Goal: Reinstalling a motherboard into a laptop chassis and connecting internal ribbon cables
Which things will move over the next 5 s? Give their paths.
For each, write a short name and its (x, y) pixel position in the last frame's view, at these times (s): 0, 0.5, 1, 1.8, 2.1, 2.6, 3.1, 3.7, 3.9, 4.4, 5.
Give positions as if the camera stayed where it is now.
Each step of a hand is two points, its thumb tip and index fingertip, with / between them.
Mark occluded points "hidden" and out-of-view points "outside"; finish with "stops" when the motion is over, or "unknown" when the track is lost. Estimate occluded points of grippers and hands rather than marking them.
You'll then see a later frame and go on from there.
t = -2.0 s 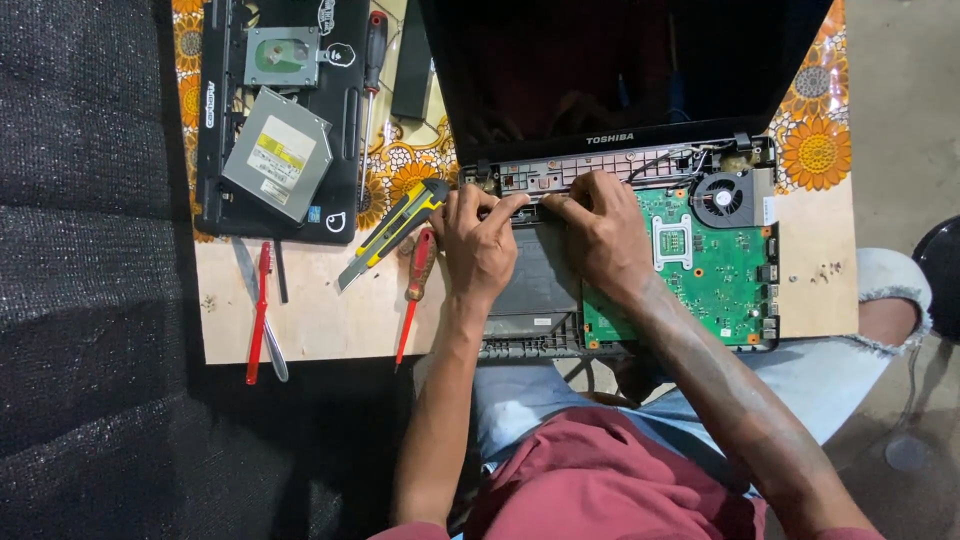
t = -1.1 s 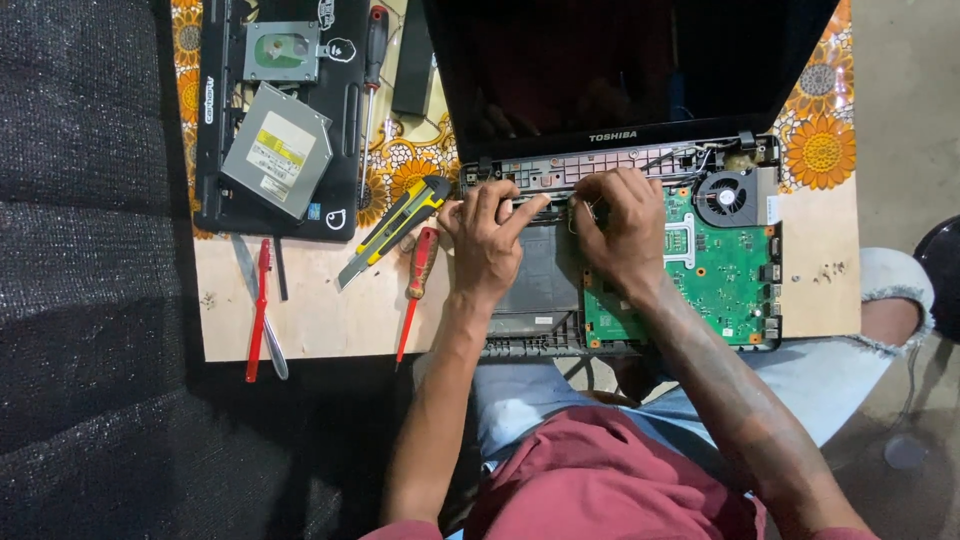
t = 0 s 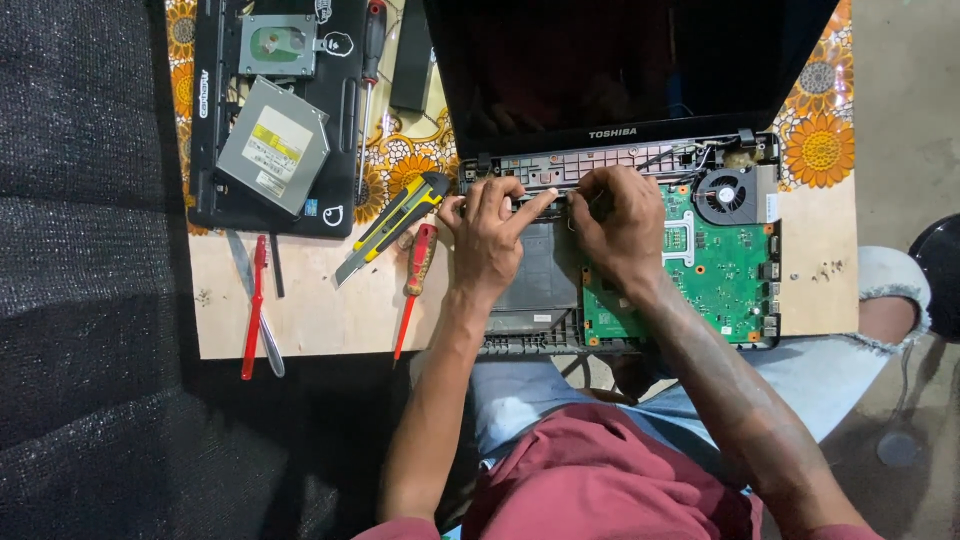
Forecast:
thin black and white laptop wires: (567, 189) (567, 190) (573, 190) (573, 188) (571, 188) (563, 188) (546, 189) (533, 189) stops
left hand: (501, 200)/(552, 190) (505, 207)/(551, 191) (503, 207)/(553, 188) (504, 206)/(553, 191) (500, 206)/(552, 185) (489, 200)/(526, 176) (502, 208)/(523, 195) (497, 200)/(510, 186) stops
right hand: (575, 194)/(582, 189) (575, 194)/(577, 188) (606, 202)/(601, 191) (590, 194)/(593, 198) (588, 194)/(595, 196) (598, 186)/(600, 189) (567, 201)/(564, 196) (557, 208)/(545, 197) stops

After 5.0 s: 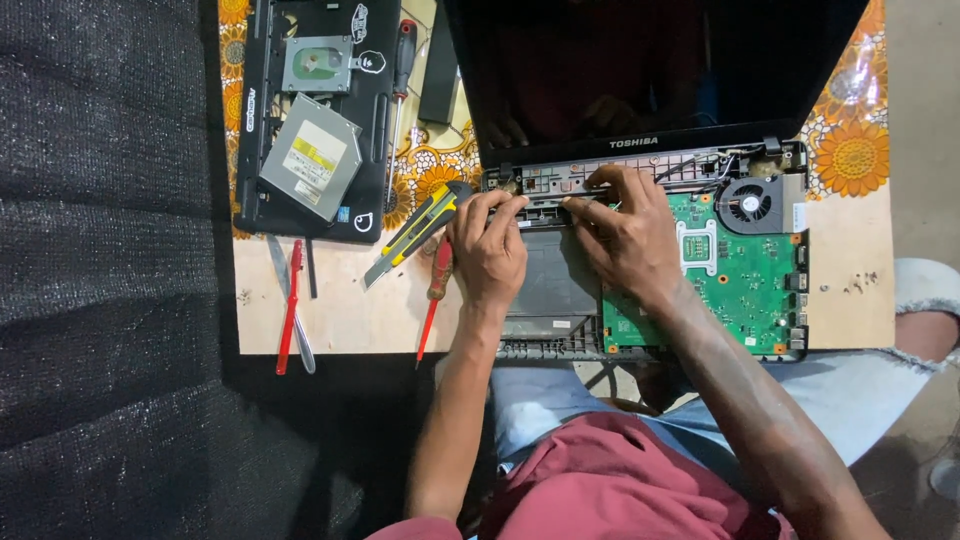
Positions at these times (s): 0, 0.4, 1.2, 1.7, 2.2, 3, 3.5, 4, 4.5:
left hand: (508, 207)/(531, 200) (508, 207)/(531, 205) (508, 207)/(534, 204) (505, 210)/(534, 207) (526, 227)/(533, 201) (516, 229)/(507, 180) (511, 229)/(504, 192) (413, 271)/(413, 262) (570, 328)/(564, 300)
right hand: (576, 214)/(567, 204) (571, 218)/(563, 203) (566, 221)/(551, 199) (564, 221)/(549, 201) (565, 221)/(550, 198) (570, 216)/(567, 181) (567, 223)/(568, 196) (565, 227)/(566, 207) (570, 227)/(570, 205)

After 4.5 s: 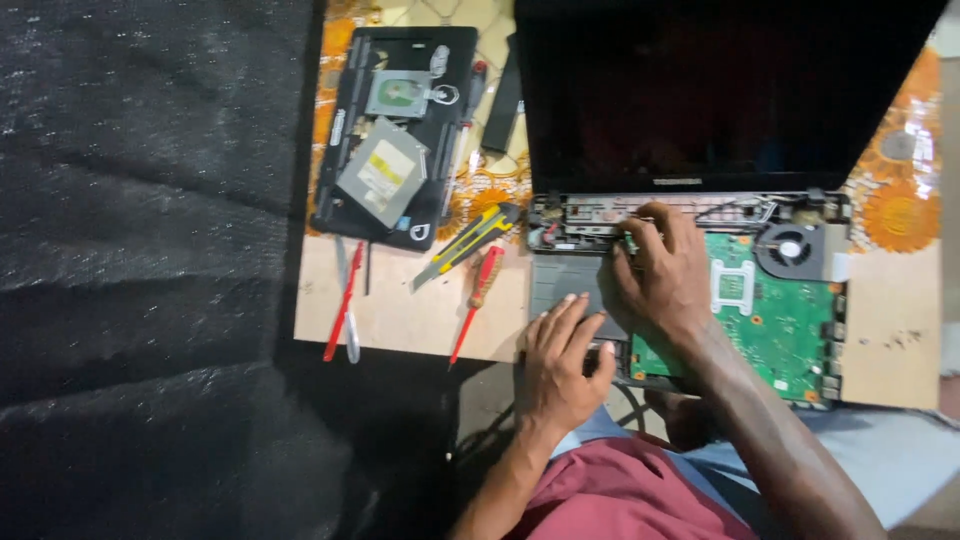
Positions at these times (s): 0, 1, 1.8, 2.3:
silver optical drive: (382, 172) (382, 172) (369, 160) (369, 147)
left hand: (607, 340)/(604, 312) (592, 323)/(588, 296) (363, 179)/(350, 194) (358, 171)/(352, 179)
right hand: (616, 245)/(618, 224) (752, 288)/(760, 271) (735, 312)/(746, 289) (731, 309)/(743, 285)

